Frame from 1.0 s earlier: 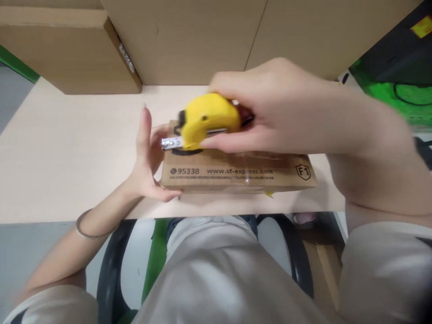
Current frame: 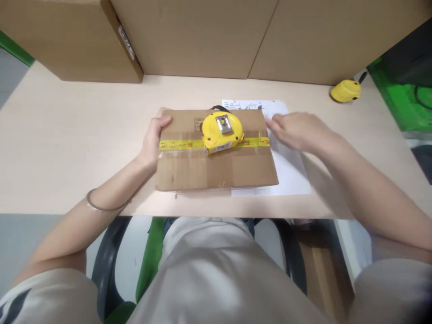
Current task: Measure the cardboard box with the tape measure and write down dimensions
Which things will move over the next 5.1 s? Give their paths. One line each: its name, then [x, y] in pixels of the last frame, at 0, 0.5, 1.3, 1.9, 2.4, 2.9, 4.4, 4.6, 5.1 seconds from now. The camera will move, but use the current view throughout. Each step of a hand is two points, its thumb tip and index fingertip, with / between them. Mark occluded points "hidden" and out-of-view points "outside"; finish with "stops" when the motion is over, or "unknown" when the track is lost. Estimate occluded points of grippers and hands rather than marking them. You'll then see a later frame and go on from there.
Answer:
yellow tape measure: [222, 131] [222, 131] [222, 131] [222, 131] [222, 131] [222, 131] [219, 139] [223, 143] [186, 140]
black pen: hidden [306, 132] [302, 143] [304, 142] [306, 142] [306, 143] hidden hidden hidden
left hand: [172, 117]/[176, 122] [161, 115]/[171, 120] [162, 115]/[170, 121] [164, 117]/[171, 122] [164, 117]/[171, 121] [164, 116]/[172, 121] [159, 126]/[181, 129] [156, 123]/[182, 129] [159, 134]/[179, 130]
right hand: [263, 123]/[278, 129] [255, 146]/[266, 144] [252, 158]/[263, 153] unknown

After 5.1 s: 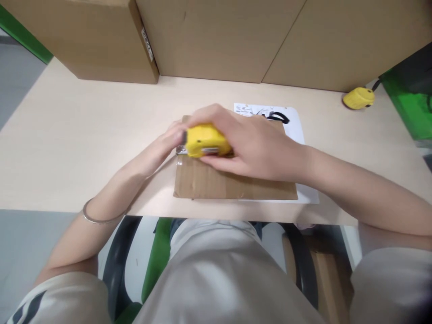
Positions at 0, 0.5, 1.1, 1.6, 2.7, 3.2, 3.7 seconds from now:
small brown cardboard box: [234, 162] [234, 162] [234, 162] [234, 162] [234, 162] [228, 149] [252, 152]
yellow tape measure: [207, 141] [327, 144] [220, 138] [280, 176] [295, 186] [341, 135] [325, 85]
left hand: [183, 135]/[199, 132] [188, 144]/[198, 129] [180, 143]/[194, 119] [256, 234]/[267, 205] [243, 220]/[254, 207] [175, 122]/[198, 127] [193, 198]/[177, 109]
right hand: [209, 155]/[191, 128] [310, 161]/[323, 129] [239, 157]/[209, 138] [284, 186]/[267, 186] [300, 195]/[289, 182] [325, 142]/[327, 144] [316, 119]/[318, 86]

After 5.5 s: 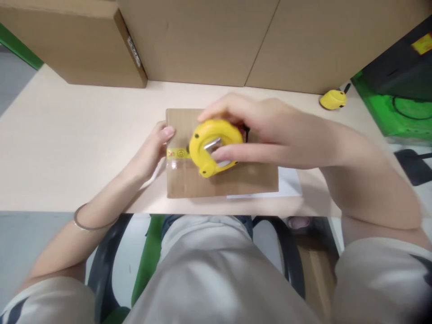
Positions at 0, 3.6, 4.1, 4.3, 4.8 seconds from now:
small brown cardboard box: [221, 155] hidden hidden hidden [211, 150]
yellow tape measure: [215, 147] [199, 156] stops
right hand: [214, 157]/[196, 126] [251, 149]/[267, 148] stops

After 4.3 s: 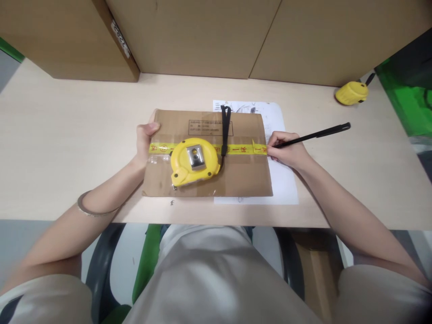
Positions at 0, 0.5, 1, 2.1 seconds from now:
yellow tape measure: [195, 161] [195, 161] [195, 161] [181, 120]
black pen: [311, 136] [311, 135] [268, 123] hidden
right hand: [255, 151]/[272, 152] [255, 151]/[273, 151] [261, 142]/[278, 153] [156, 150]/[161, 114]

